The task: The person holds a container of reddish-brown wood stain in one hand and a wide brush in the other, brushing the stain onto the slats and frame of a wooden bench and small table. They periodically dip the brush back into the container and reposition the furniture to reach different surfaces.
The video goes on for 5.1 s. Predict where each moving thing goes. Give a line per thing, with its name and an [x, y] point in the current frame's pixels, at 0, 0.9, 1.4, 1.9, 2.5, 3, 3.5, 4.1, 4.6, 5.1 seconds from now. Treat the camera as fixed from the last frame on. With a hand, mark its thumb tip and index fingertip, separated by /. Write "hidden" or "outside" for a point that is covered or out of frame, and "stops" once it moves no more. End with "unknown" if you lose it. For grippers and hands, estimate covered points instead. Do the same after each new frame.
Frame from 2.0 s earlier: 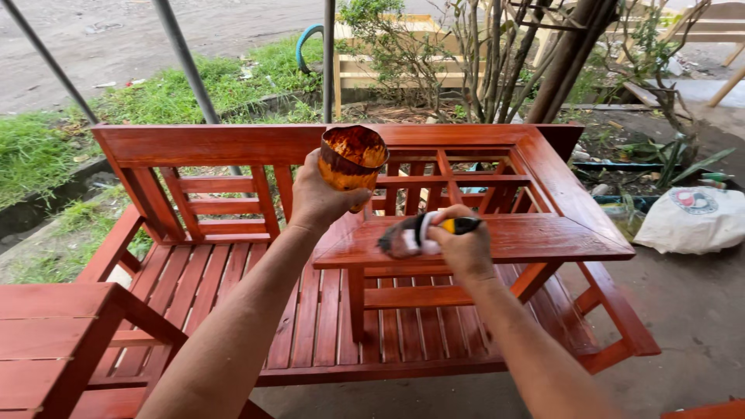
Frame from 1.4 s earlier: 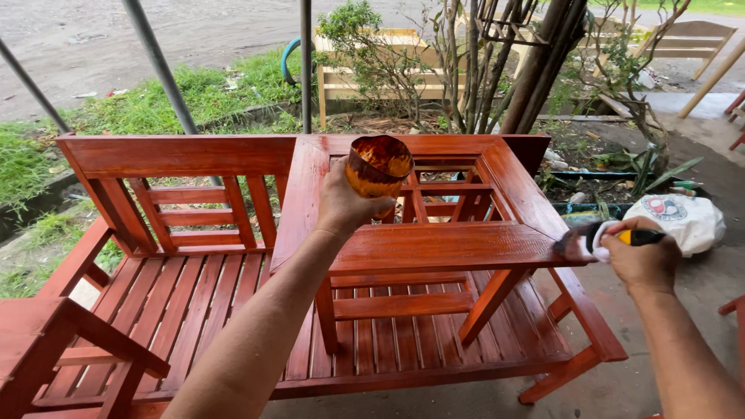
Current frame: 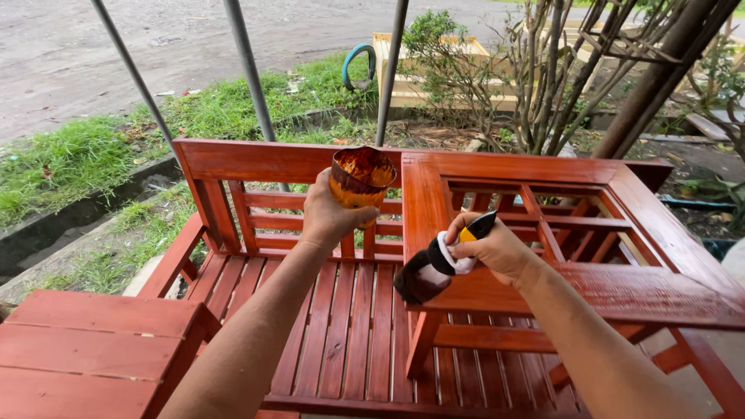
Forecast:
amber plastic stain container: [361, 178] [362, 139] [379, 130] [419, 114] [500, 114] [434, 111] [381, 118] [371, 119] [375, 134] [386, 166]
wide brush with black and yellow handle: [443, 256] [437, 137] [467, 134] [496, 150] [661, 145] [514, 145] [459, 152] [495, 151] [475, 150] [453, 104]
left hand: [374, 212]/[339, 171] [373, 168]/[342, 140] [389, 160]/[356, 128] [426, 144]/[400, 115] [504, 144]/[472, 115] [441, 140]/[409, 109] [391, 147]/[361, 117] [382, 148]/[356, 118] [386, 162]/[359, 132] [395, 194]/[360, 152]
right hand: [450, 251]/[452, 241] [435, 131]/[442, 129] [466, 127]/[474, 121] [498, 143]/[507, 138] [654, 141]/[659, 137] [514, 142]/[512, 143] [461, 150]/[466, 142] [494, 147]/[494, 143] [472, 147]/[477, 141] [455, 106]/[461, 90]

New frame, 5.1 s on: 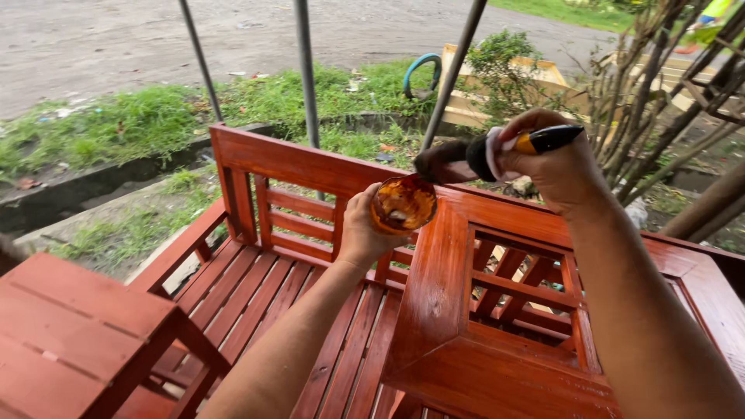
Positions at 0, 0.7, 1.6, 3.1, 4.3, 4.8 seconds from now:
amber plastic stain container: [403, 205] [390, 217] [151, 285] [90, 340] [90, 340] hidden
wide brush with black and yellow handle: [491, 155] [410, 222] [131, 274] [49, 319] hidden hidden
small red wooden table with open lattice top: [559, 308] [559, 308] [559, 308] [559, 308] [559, 308] [579, 329]
left hand: [409, 237]/[380, 182] [416, 249]/[387, 200] [165, 304]/[99, 289] [277, 314]/[216, 305] [417, 264]/[435, 289] [450, 261]/[475, 269]
right hand: [495, 156]/[506, 139] [407, 224]/[402, 196] [127, 262]/[142, 250] [246, 258]/[258, 234] [499, 273]/[497, 275] [507, 282]/[502, 284]

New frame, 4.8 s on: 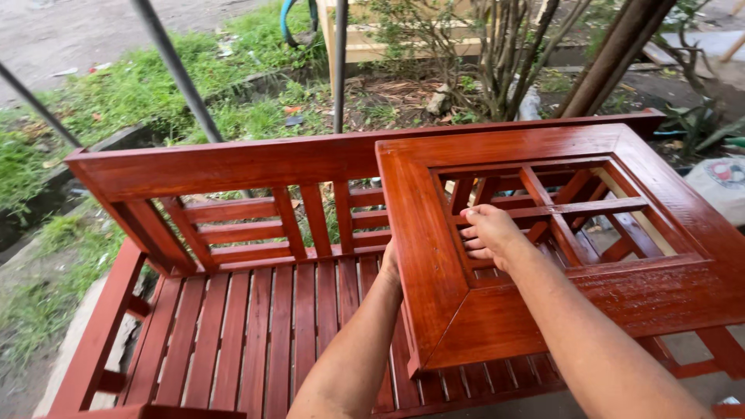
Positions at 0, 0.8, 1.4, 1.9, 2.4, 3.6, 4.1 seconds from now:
small red wooden table with open lattice top: [541, 233] [571, 231] [621, 222] [713, 214] [731, 192] outside outside
left hand: [409, 213]/[436, 212] [417, 197]/[459, 192] [549, 142]/[605, 140] [678, 108]/[704, 127] outside outside outside
right hand: [469, 214]/[463, 217] [506, 189]/[502, 196] [681, 115]/[669, 124] outside outside outside outside

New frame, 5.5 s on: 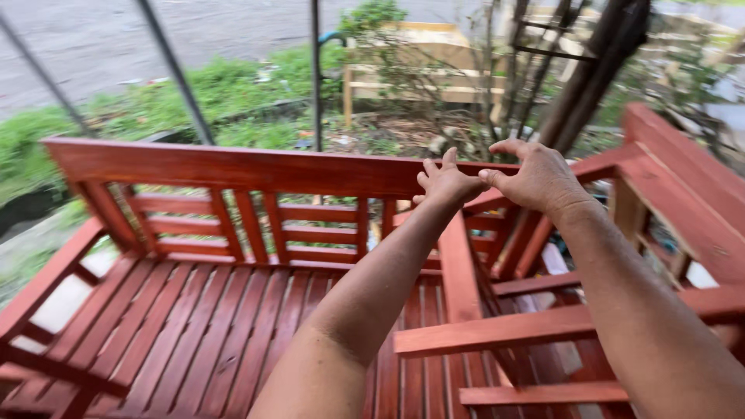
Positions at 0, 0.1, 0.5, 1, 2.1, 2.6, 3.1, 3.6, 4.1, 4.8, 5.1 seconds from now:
amber plastic stain container: hidden hidden outside outside outside outside outside [140, 226] [357, 203] [465, 223] [480, 217]
wide brush with black and yellow handle: hidden hidden outside outside outside outside outside [123, 203] [333, 179] [462, 199] [469, 190]
left hand: [495, 181]/[450, 148] [447, 175]/[404, 144] [240, 199]/[185, 168] outside outside outside outside [152, 254]/[127, 212] [365, 229]/[344, 181] [466, 244]/[465, 202] [472, 238]/[478, 188]
right hand: [484, 179]/[494, 152] [444, 176]/[443, 148] [238, 194]/[231, 159] outside outside outside outside [142, 209]/[161, 185] [345, 197]/[350, 164] [467, 208]/[462, 191] [472, 203]/[465, 188]

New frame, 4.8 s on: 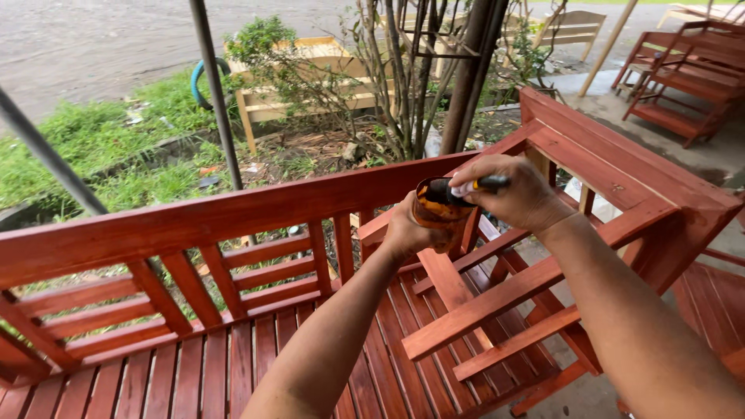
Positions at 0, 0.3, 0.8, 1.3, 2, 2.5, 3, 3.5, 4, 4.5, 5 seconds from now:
amber plastic stain container: [440, 214] [447, 205] [442, 185] [483, 184] [495, 160] [483, 144] [485, 138] [490, 144] [491, 149] [510, 155] [535, 171]
wide brush with black and yellow handle: [461, 190] [459, 180] [446, 166] [550, 169] [566, 171] [545, 149] [524, 138] [536, 133] [534, 139] [575, 157] [648, 199]
left hand: [452, 232]/[436, 194] [451, 225]/[439, 180] [448, 199]/[447, 174] [481, 199]/[486, 164] [505, 173]/[490, 144] [498, 160]/[479, 133] [499, 155]/[477, 125] [502, 160]/[477, 132] [503, 166]/[478, 134] [524, 169]/[495, 142] [544, 194]/[518, 159]
right hand: [459, 198]/[453, 183] [459, 192]/[451, 180] [455, 179]/[442, 173] [582, 165]/[576, 162] [573, 192]/[559, 177] [551, 171]/[539, 159] [528, 153]/[519, 145] [540, 146]/[535, 138] [539, 152]/[532, 146] [590, 168]/[578, 166] [663, 211]/[654, 205]

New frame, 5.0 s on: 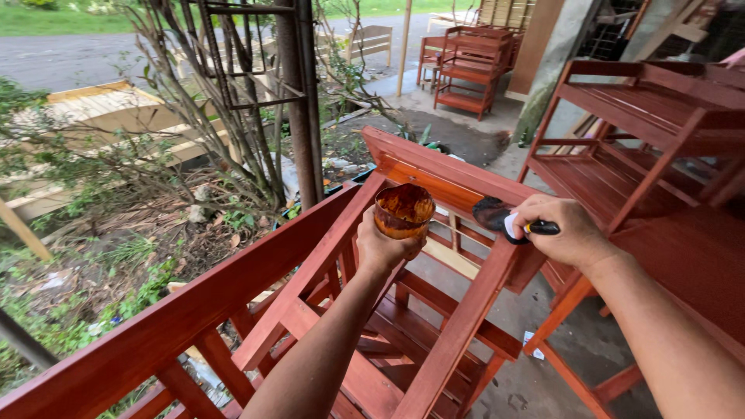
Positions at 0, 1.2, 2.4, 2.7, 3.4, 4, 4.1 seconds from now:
amber plastic stain container: [403, 213] [365, 202] [285, 212] [273, 217] [259, 229] [246, 240] [234, 243]
wide brush with black and yellow handle: [510, 221] [469, 213] [351, 215] [321, 250] [392, 188] [299, 279] [305, 270]
left hand: [422, 240]/[383, 207] [385, 222]/[344, 194] [309, 237]/[259, 211] [298, 240]/[244, 215] [281, 258]/[224, 221] [264, 268]/[209, 236] [254, 273]/[198, 241]
right hand: [527, 231]/[520, 230] [480, 222]/[470, 223] [358, 220]/[349, 223] [330, 261]/[322, 261] [391, 187]/[397, 181] [303, 279]/[305, 272] [304, 269]/[305, 260]

